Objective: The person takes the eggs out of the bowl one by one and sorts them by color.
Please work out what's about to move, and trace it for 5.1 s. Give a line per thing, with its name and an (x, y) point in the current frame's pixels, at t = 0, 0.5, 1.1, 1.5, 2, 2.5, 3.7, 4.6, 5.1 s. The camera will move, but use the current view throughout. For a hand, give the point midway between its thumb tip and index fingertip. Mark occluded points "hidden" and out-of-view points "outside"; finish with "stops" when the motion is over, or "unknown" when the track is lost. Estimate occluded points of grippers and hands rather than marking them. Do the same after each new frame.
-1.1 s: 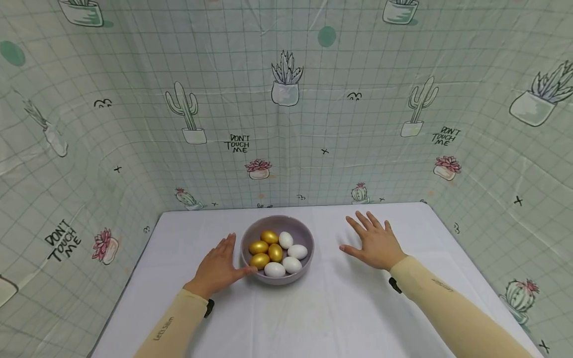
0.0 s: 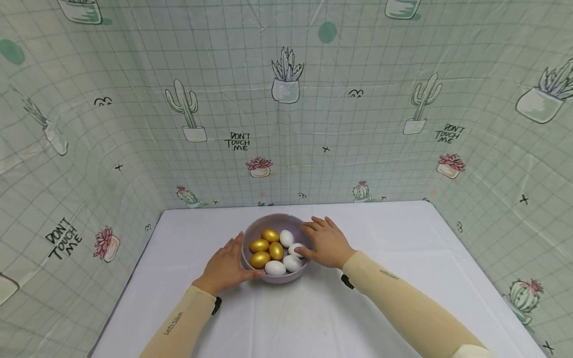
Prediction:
white egg: (296, 250) (296, 250) (295, 250) (294, 252) (294, 253) (295, 253) (307, 215) (328, 231) (327, 234)
right hand: (301, 237) (295, 242) (294, 250) (296, 251) (296, 253) (296, 253) (306, 215) (327, 229) (326, 233)

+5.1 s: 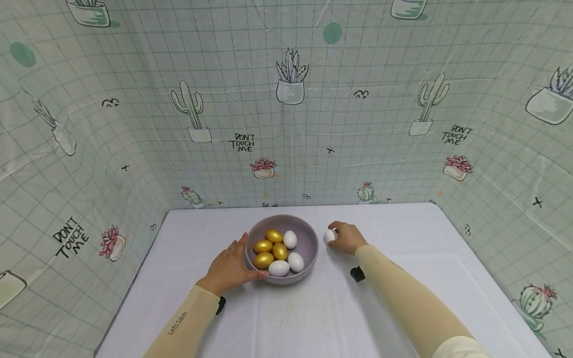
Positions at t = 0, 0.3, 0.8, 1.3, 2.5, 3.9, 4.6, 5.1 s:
white egg: (295, 262) (295, 262) (295, 262) (295, 262) (295, 262) (293, 261) (293, 259) (292, 245)
right hand: (331, 235) (331, 234) (331, 234) (331, 234) (302, 229) (293, 262) (293, 258) (291, 245)

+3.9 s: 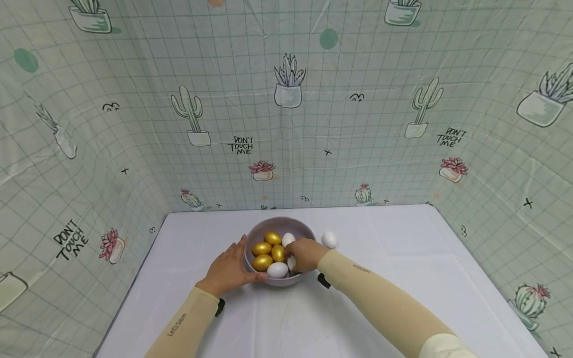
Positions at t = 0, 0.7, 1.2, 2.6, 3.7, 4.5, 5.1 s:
white egg: (292, 263) (291, 260) (290, 246) (341, 218) (349, 230) (346, 235) (344, 235)
right hand: (292, 264) (292, 260) (290, 247) (338, 217) (346, 228) (345, 232) (343, 233)

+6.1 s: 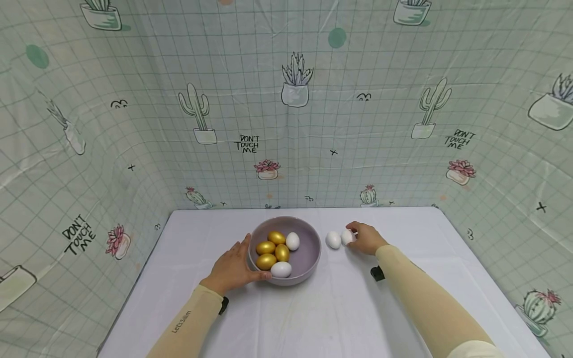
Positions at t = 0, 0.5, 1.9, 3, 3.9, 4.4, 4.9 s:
right hand: (348, 235) (353, 226) (301, 241) (285, 266) stops

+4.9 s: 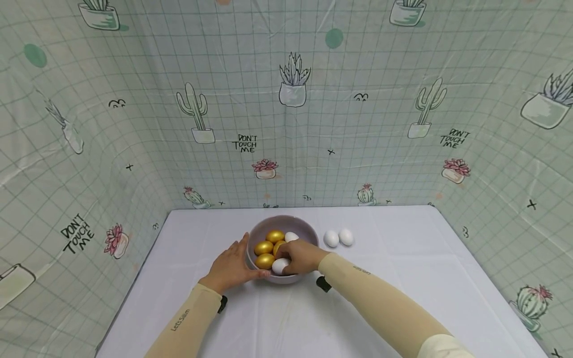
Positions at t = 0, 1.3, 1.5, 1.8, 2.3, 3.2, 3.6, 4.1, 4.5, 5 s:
white egg: (280, 266) (290, 234) (294, 231) (300, 225) (316, 219) (347, 214) (354, 217) (359, 222) (362, 228) (363, 233)
right hand: (283, 264) (290, 234) (295, 230) (301, 224) (316, 217) (346, 212) (353, 215) (359, 220) (361, 225) (362, 231)

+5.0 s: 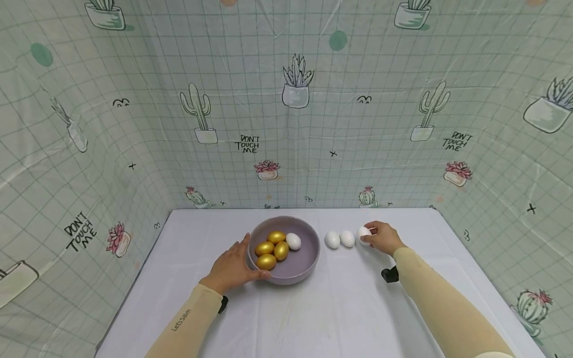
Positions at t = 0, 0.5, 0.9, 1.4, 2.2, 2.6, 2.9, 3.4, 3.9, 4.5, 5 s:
right hand: (363, 233) (363, 235) (363, 236) (364, 236) (370, 234) (372, 223) (359, 215) (319, 216) (295, 230) (293, 235) (292, 239)

